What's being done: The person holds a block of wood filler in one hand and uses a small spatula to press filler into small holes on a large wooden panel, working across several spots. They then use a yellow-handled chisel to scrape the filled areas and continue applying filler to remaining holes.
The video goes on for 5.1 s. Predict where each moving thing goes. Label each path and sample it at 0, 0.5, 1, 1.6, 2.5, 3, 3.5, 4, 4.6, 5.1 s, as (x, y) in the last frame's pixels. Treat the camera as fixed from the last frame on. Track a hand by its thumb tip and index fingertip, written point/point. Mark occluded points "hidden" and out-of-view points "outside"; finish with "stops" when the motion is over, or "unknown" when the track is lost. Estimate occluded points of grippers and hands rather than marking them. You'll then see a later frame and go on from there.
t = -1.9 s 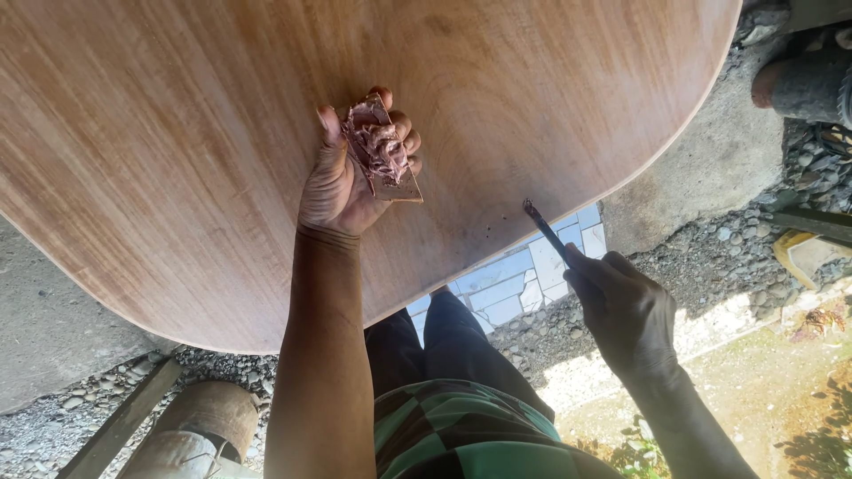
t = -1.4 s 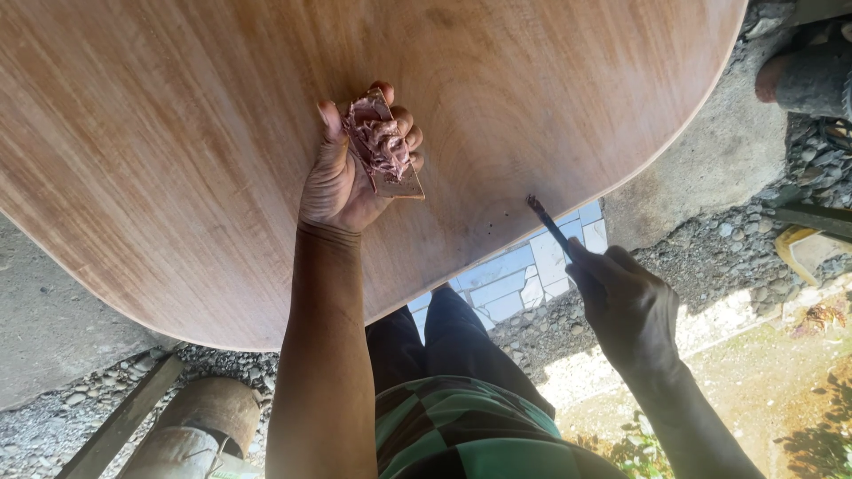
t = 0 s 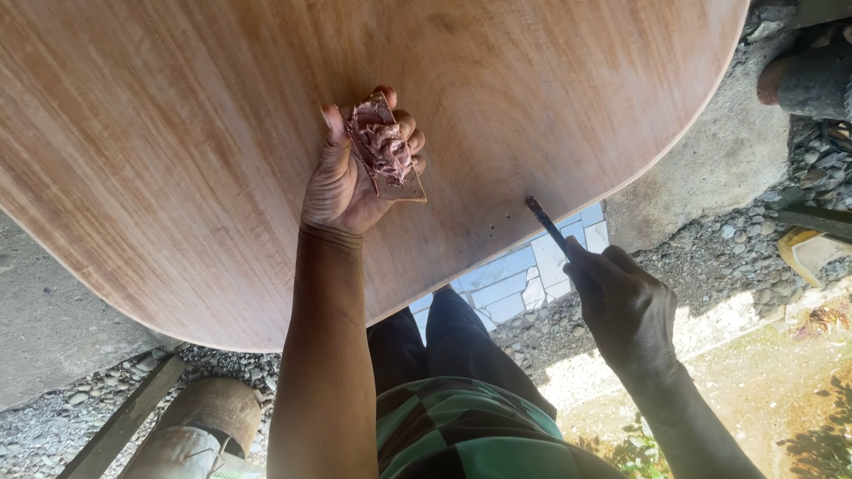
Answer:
narrow metal spatula with wooden handle: (560, 242) (566, 239) (614, 204) (585, 190) (592, 192) (585, 195) (603, 197) (588, 203) (550, 264) (538, 256)
left hand: (322, 112)/(393, 100) (324, 113)/(392, 107) (334, 116)/(405, 102) (338, 117)/(410, 101) (328, 119)/(399, 102) (330, 117)/(401, 100) (334, 114)/(405, 101) (333, 115)/(405, 100) (334, 114)/(405, 107) (335, 113)/(405, 108)
right hand: (569, 267)/(570, 246) (577, 264)/(576, 242) (641, 210)/(629, 203) (629, 186)/(597, 183) (638, 190)/(602, 187) (637, 184)/(596, 187) (643, 202)/(614, 190) (628, 207)/(600, 200) (561, 285)/(558, 268) (548, 281)/(545, 255)

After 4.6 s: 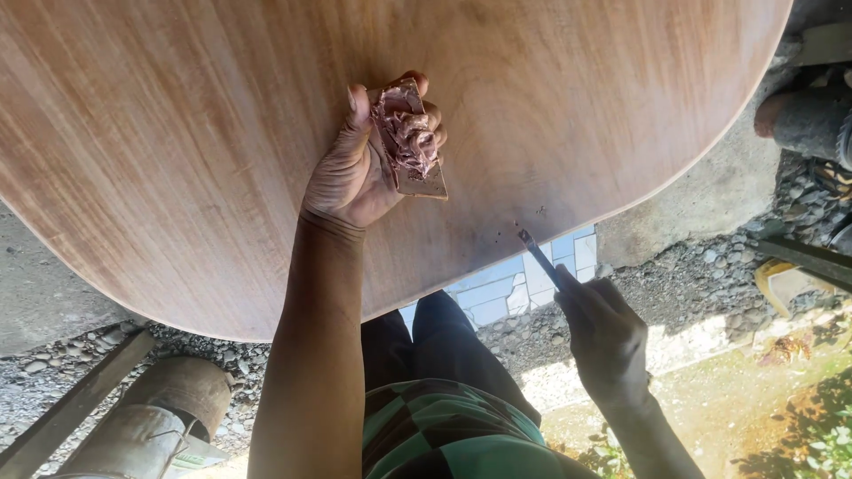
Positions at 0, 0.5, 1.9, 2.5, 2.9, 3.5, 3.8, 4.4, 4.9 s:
narrow metal spatula with wooden handle: (551, 273) (539, 263) (533, 274) (552, 272) (553, 264) (573, 216) (566, 210) stops
right hand: (560, 295)/(559, 277) (547, 289)/(548, 263) (550, 300)/(531, 284) (561, 298)/(564, 281) (565, 282)/(565, 267) (614, 207)/(586, 207) (608, 207)/(581, 203) (624, 206)/(580, 207) (610, 208)/(576, 209)

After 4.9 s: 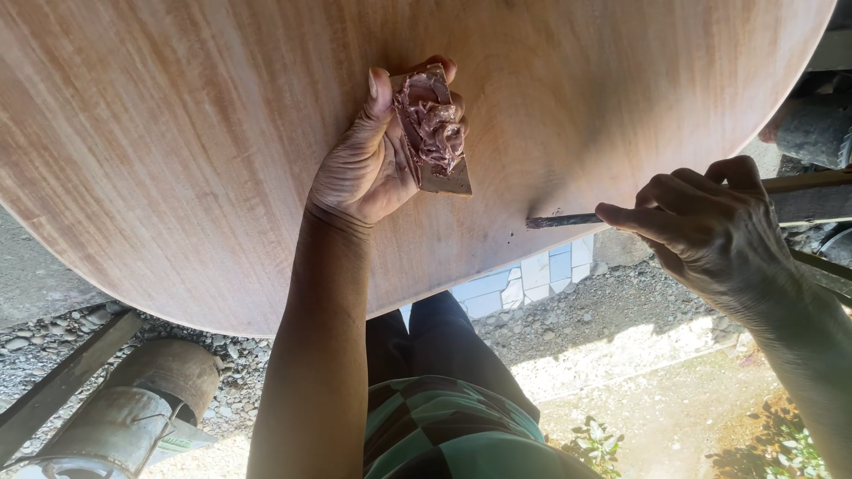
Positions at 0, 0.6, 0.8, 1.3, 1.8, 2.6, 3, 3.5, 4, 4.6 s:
small wooden block with pink filler: (431, 130) (434, 131) (431, 130) (432, 129) (432, 133) (436, 130) (439, 137) (438, 135) (444, 151) (471, 227)
narrow metal spatula with wooden handle: (588, 218) (588, 224) (601, 222) (611, 228) (546, 279) (542, 274) (555, 293) (540, 283) (550, 263) (570, 289)
left hand: (368, 77)/(448, 74) (372, 77)/(453, 76) (373, 79)/(443, 74) (374, 78)/(446, 76) (374, 73)/(448, 81) (375, 70)/(442, 90) (380, 80)/(451, 89) (380, 77)/(456, 78) (388, 116)/(446, 96) (456, 242)/(482, 188)
right hand: (633, 215)/(600, 214) (638, 221)/(603, 220) (650, 220)/(616, 220) (663, 230)/(627, 228) (550, 302)/(550, 284) (554, 303)/(554, 285) (567, 319)/(567, 303) (549, 312)/(550, 290) (574, 291)/(568, 268) (592, 313)/(592, 290)

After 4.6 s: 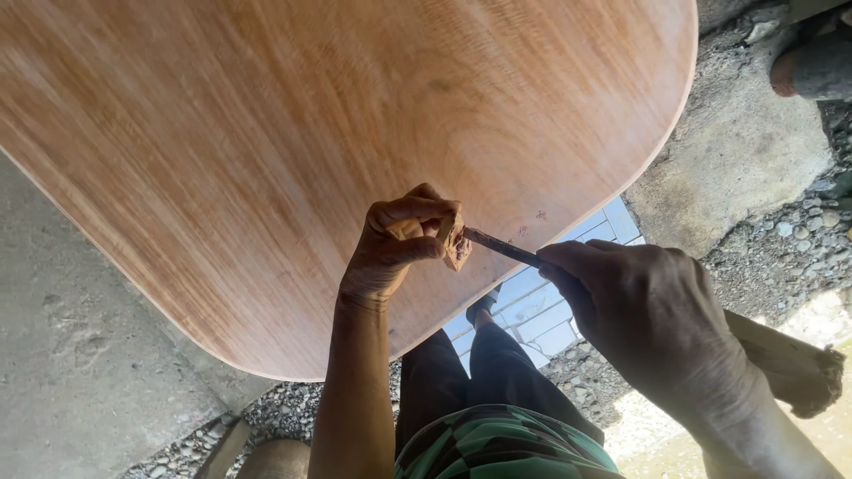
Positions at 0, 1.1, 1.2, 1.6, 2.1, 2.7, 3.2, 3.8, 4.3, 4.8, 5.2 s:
small wooden block with pink filler: (453, 239) (398, 233) stops
narrow metal spatula with wooden handle: (527, 258) (575, 280) (574, 281) (558, 271) (554, 272) (554, 270) (556, 279) (556, 285) (546, 283) (550, 276) (558, 275)
left hand: (444, 252)/(452, 211) (344, 228)/(390, 197) (345, 225)/(392, 197) (350, 221)/(400, 199) stops
right hand: (545, 269)/(546, 255) (590, 298)/(587, 286) (582, 297)/(584, 286) (563, 283)/(570, 277) (560, 285)/(567, 279) (561, 282)/(570, 281) (563, 293)/(569, 289) (577, 308)/(569, 292) (566, 299)/(554, 289) (561, 291)/(565, 284) (568, 290)/(573, 282)

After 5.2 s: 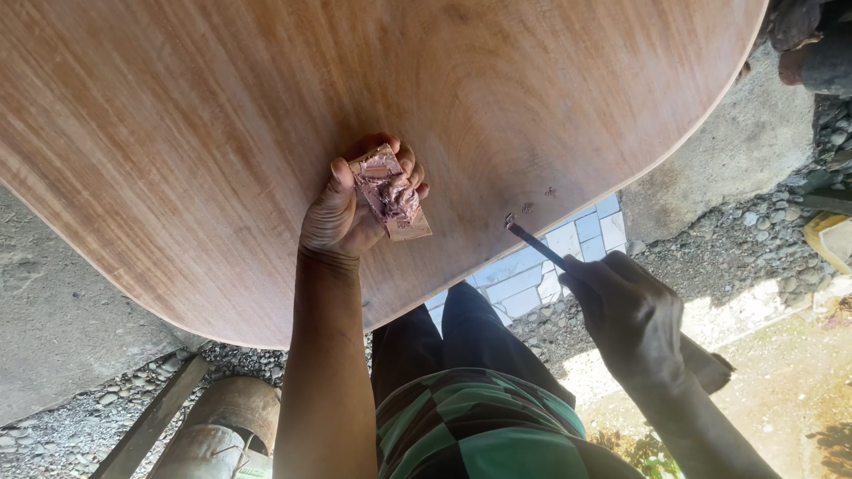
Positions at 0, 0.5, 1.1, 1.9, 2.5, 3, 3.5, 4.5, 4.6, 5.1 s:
small wooden block with pink filler: (390, 193) (392, 194) (391, 193) (388, 192) (384, 191) (383, 192) (381, 192) (368, 191) (368, 190) outside
narrow metal spatula with wooden handle: (556, 259) (568, 259) (558, 258) (562, 262) (581, 266) (553, 247) (554, 246) (814, 225) (832, 193) outside
left hand: (330, 169)/(397, 148) (333, 169)/(399, 148) (332, 166)/(398, 145) (329, 166)/(396, 145) (326, 166)/(393, 144) (325, 166)/(388, 148) (325, 167)/(388, 148) (310, 174)/(363, 151) (304, 185)/(357, 150) outside
right hand: (565, 277)/(571, 269) (578, 279)/(584, 269) (569, 276)/(572, 267) (575, 275)/(579, 269) (595, 282)/(596, 278) (563, 265)/(567, 254) (567, 264)/(568, 255) (824, 250)/(813, 236) (841, 227)/(829, 214) outside

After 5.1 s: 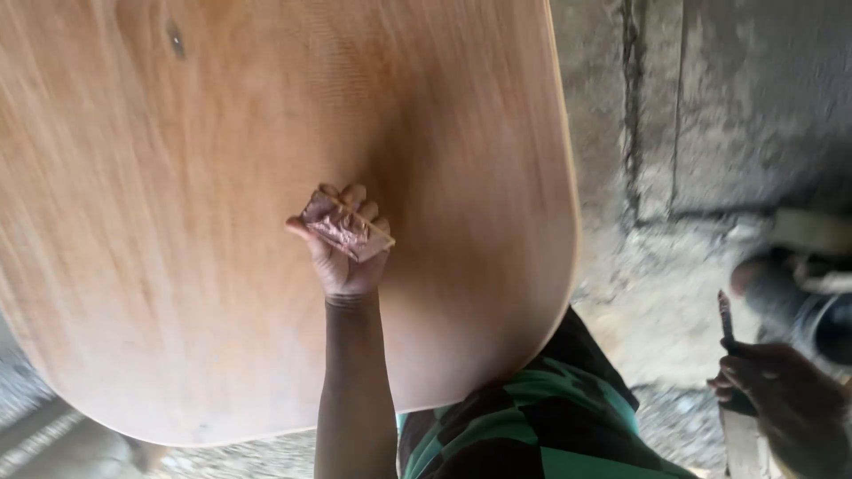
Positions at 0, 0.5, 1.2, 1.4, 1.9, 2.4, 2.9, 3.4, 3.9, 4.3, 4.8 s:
small wooden block with pink filler: (346, 228) (363, 203) outside outside outside outside stops
narrow metal spatula with wooden handle: (728, 335) (762, 64) outside outside outside outside outside outside outside outside outside
left hand: (283, 224)/(329, 197) (308, 206)/(346, 174) (275, 0)/outside outside outside outside outside outside outside outside outside
right hand: (730, 372)/(729, 357) (793, 70)/(784, 56) outside outside outside outside outside outside outside outside outside

